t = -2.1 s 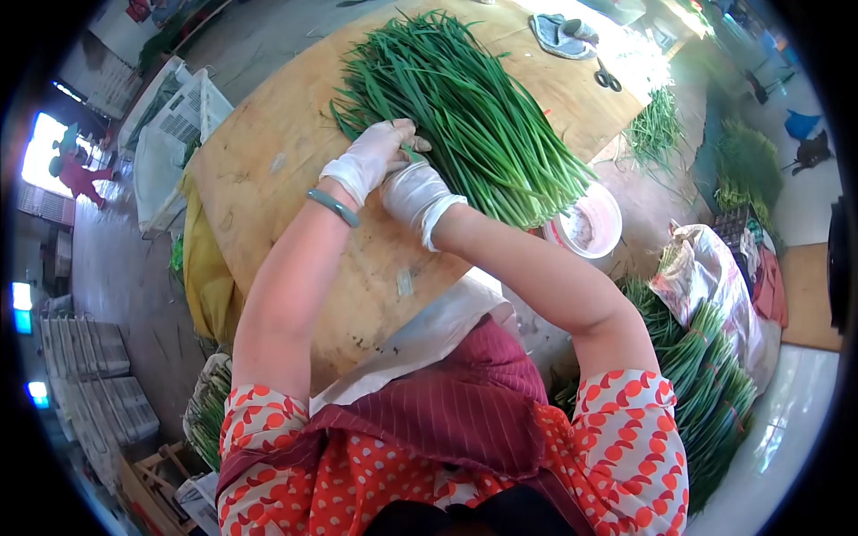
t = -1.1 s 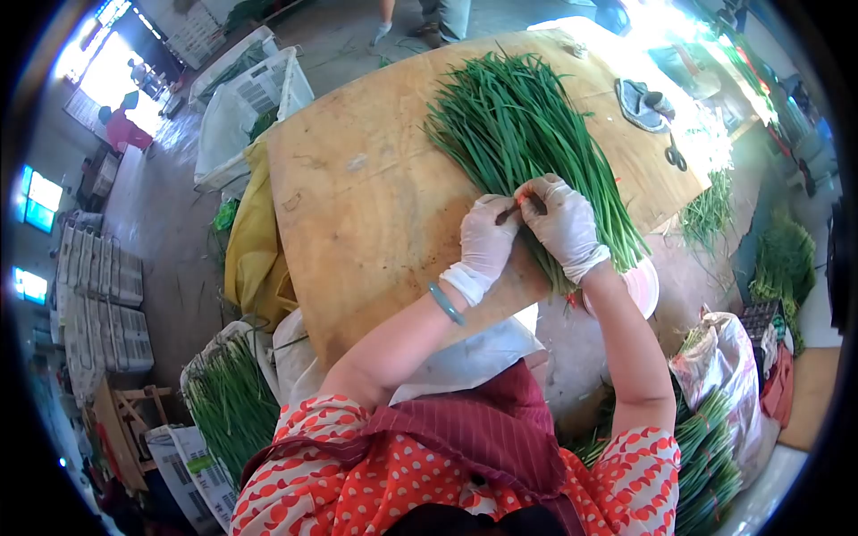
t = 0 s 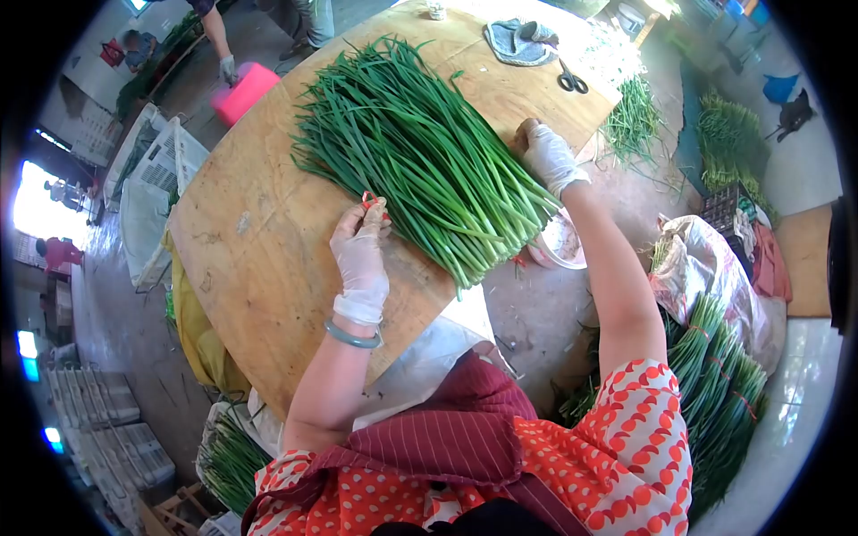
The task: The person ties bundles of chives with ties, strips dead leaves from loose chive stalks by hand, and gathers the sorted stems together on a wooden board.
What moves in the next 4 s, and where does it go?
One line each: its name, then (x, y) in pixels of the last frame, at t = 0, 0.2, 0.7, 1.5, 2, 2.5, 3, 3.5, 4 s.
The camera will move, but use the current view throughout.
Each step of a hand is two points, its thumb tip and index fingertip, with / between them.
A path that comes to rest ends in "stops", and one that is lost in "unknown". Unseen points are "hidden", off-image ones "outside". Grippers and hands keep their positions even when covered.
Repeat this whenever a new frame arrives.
bundle of trimmed chives: (418, 158) (418, 158) (419, 157) (329, 208) (284, 268) (280, 275) (276, 271) (273, 280) (271, 280)
red plastic tie: (369, 201) (373, 196) (374, 196) (296, 264) (255, 330) (259, 306) stops
left hand: (381, 204)/(379, 204) (383, 201)/(384, 200) (383, 200)/(382, 198) (281, 257)/(291, 257) (260, 329)/(266, 322) (255, 321)/(261, 319) (256, 325)/(256, 322) (261, 333)/(257, 328) (258, 330)/(263, 327)
right hand: (514, 144)/(521, 141) (504, 134)/(500, 133) (495, 136)/(489, 140) (319, 274)/(310, 262) (268, 342)/(264, 337) (270, 324)/(262, 324) (273, 326)/(265, 323) (272, 332)/(264, 331) (268, 337)/(262, 333)

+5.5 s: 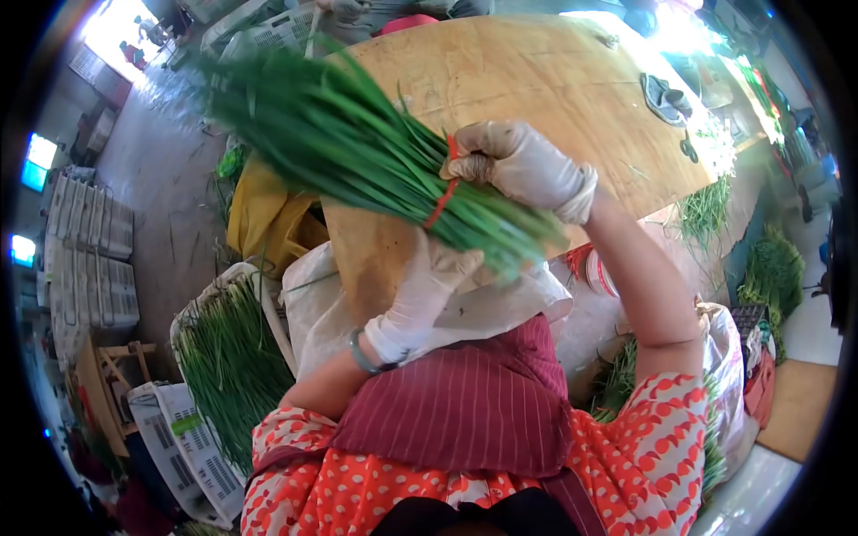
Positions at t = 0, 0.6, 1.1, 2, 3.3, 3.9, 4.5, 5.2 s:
bundle of trimmed chives: (369, 161) (394, 207) (443, 210) (388, 189) (427, 52) (372, 181) (351, 199) (369, 171)
red plastic tie: (444, 198) (464, 198) (456, 188) (442, 173) (450, 147) (433, 161) (448, 165) (444, 138)
left hand: (476, 256)/(440, 207) (475, 195)/(460, 166) (463, 222)/(448, 170) (464, 220)/(447, 176) (435, 43)/(401, 2) (200, 202)/(182, 187) (437, 191)/(415, 131) (433, 173)/(419, 116)
right hand: (451, 168)/(442, 164) (475, 144)/(475, 139) (472, 174)/(476, 170) (447, 124)/(451, 113) (399, 74)/(401, 16) (451, 182)/(428, 105) (473, 159)/(457, 107) (462, 167)/(465, 166)

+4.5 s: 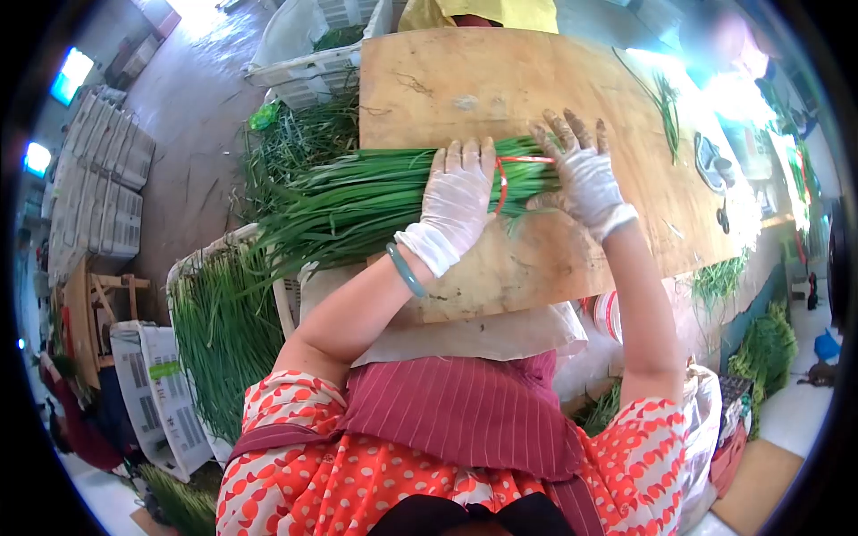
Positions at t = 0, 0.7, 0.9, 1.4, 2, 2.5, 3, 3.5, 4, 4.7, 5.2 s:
bundle of trimmed chives: (395, 190) (423, 167) (433, 191) (448, 200) (525, 245) (672, 367) (624, 494) (639, 482) stops
red plastic tie: (503, 181) (506, 153) (522, 208) (549, 181) (568, 220) (737, 339) (679, 469) stops
small white plastic bucket: (606, 315) (606, 315) (606, 315) (606, 315) (606, 315) (606, 315) (606, 315) (671, 327) (643, 318) stops
left hand: (489, 206)/(486, 141) (491, 188)/(495, 127) (516, 210)/(530, 140) (518, 192)/(535, 152) (551, 223)/(542, 184) (647, 374)/(659, 334) (486, 197)/(486, 177) (466, 222)/(459, 201) (456, 208)/(448, 193) (436, 192)/(427, 186) (521, 217)/(511, 204)
right hand: (533, 184)/(533, 128) (524, 191)/(526, 191) (533, 235)/(531, 234) (564, 200)/(549, 208) (539, 268)/(539, 242) (718, 383)/(718, 370) (651, 485)/(659, 494) (641, 344)/(641, 342) (594, 314)/(592, 311) (579, 309)/(578, 308) (633, 314)/(633, 309)

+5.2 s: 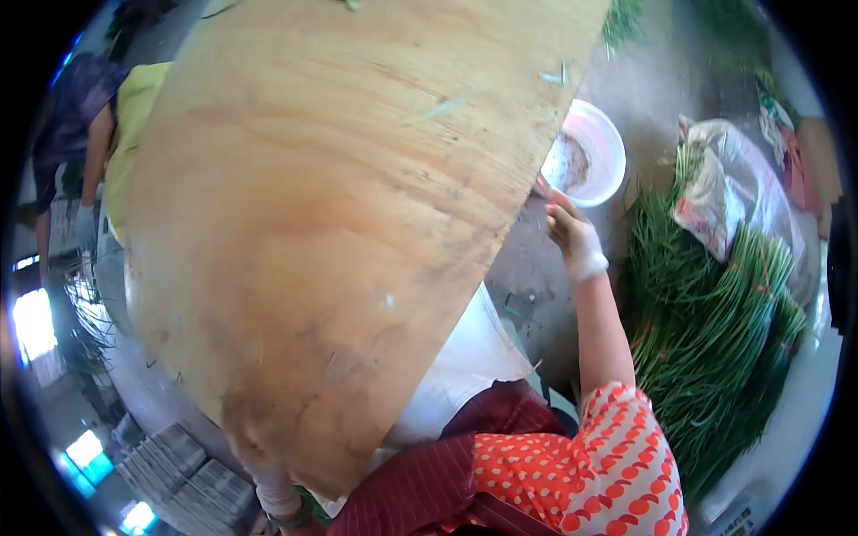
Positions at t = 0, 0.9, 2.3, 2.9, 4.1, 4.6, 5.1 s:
red plastic tie: hidden (213, 418) (241, 459) stops
few loose chive stalks: outside outside (289, 298) (324, 106) (292, 245) stops
bunch of untrimmed chives: hidden hidden hidden hidden (329, 524) (318, 514) (308, 526)
left hand: (261, 426)/(254, 404) (260, 475)/(256, 468) (250, 471)/(231, 464) (293, 493)/(281, 487) (311, 514)/(305, 529) (310, 513)/(306, 519) (321, 528)/(314, 534)
right hand: (555, 208)/(551, 194) (280, 389)/(260, 358) (354, 355)/(365, 313) (420, 135)/(414, 75) (273, 492)/(261, 491) (278, 498)/(272, 495) (294, 531)/(270, 507)

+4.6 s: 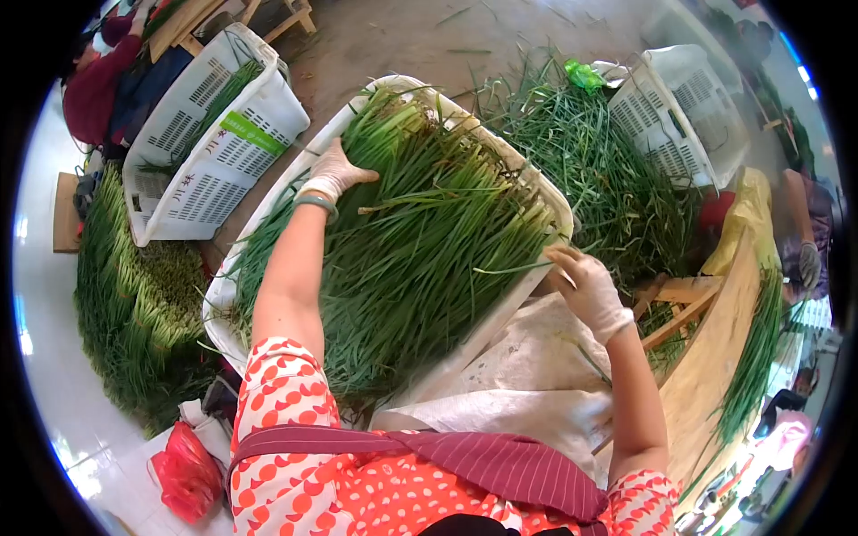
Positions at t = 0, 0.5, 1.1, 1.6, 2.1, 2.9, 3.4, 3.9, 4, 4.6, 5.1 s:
bunch of untrimmed chives: (355, 181) (385, 200) (413, 242) (422, 244) (423, 248) (476, 307) (659, 263) (691, 347) (695, 346) (699, 348) (769, 405)
left hand: (372, 177)/(340, 140) (380, 236)/(346, 189) (416, 244)/(396, 152) (412, 166)/(391, 142) (421, 194)/(424, 181) (337, 193)/(338, 176) (438, 295)/(449, 271) (670, 390)/(658, 386) (688, 383)/(675, 371) (693, 339)/(692, 337) (767, 423)/(774, 394)
right hand: (554, 274)/(551, 250) (429, 205)/(467, 148) (459, 205)/(442, 169) (455, 189)/(458, 174) (437, 193)/(450, 169) (620, 241)/(612, 223) (775, 348)/(776, 331) (714, 424)/(715, 411) (708, 435)/(708, 421) (735, 373)/(718, 371) (741, 427)/(774, 386)

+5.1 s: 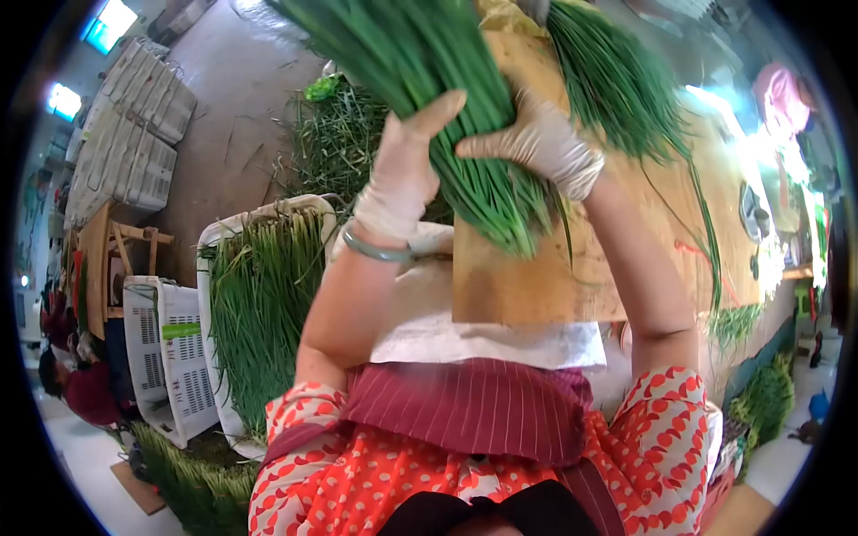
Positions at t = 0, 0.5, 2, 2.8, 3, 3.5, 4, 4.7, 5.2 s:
bunch of untrimmed chives: (436, 94) (585, 121) (312, 145) (203, 144) (188, 132) (184, 169) (184, 217) (182, 251) (205, 194)
handful of dead chive leaves: hidden hidden (504, 113) (597, 131) (540, 148) (396, 204) (484, 83) (369, 157) (339, 64)
left hand: (462, 101)/(461, 76) (624, 113)/(613, 72) (193, 127)/(210, 112) (95, 171)/(101, 152) (83, 160)/(90, 137) (69, 206)/(74, 173) (72, 255)/(67, 237) (71, 320)/(56, 296) (112, 262)/(112, 233)
right hand: (460, 150)/(477, 69) (590, 132)/(594, 58) (489, 116)/(479, 106) (591, 108)/(568, 103) (350, 127)/(348, 93) (413, 190)/(393, 168) (471, 102)/(466, 82) (366, 169)/(351, 155) (302, 61)/(312, 66)

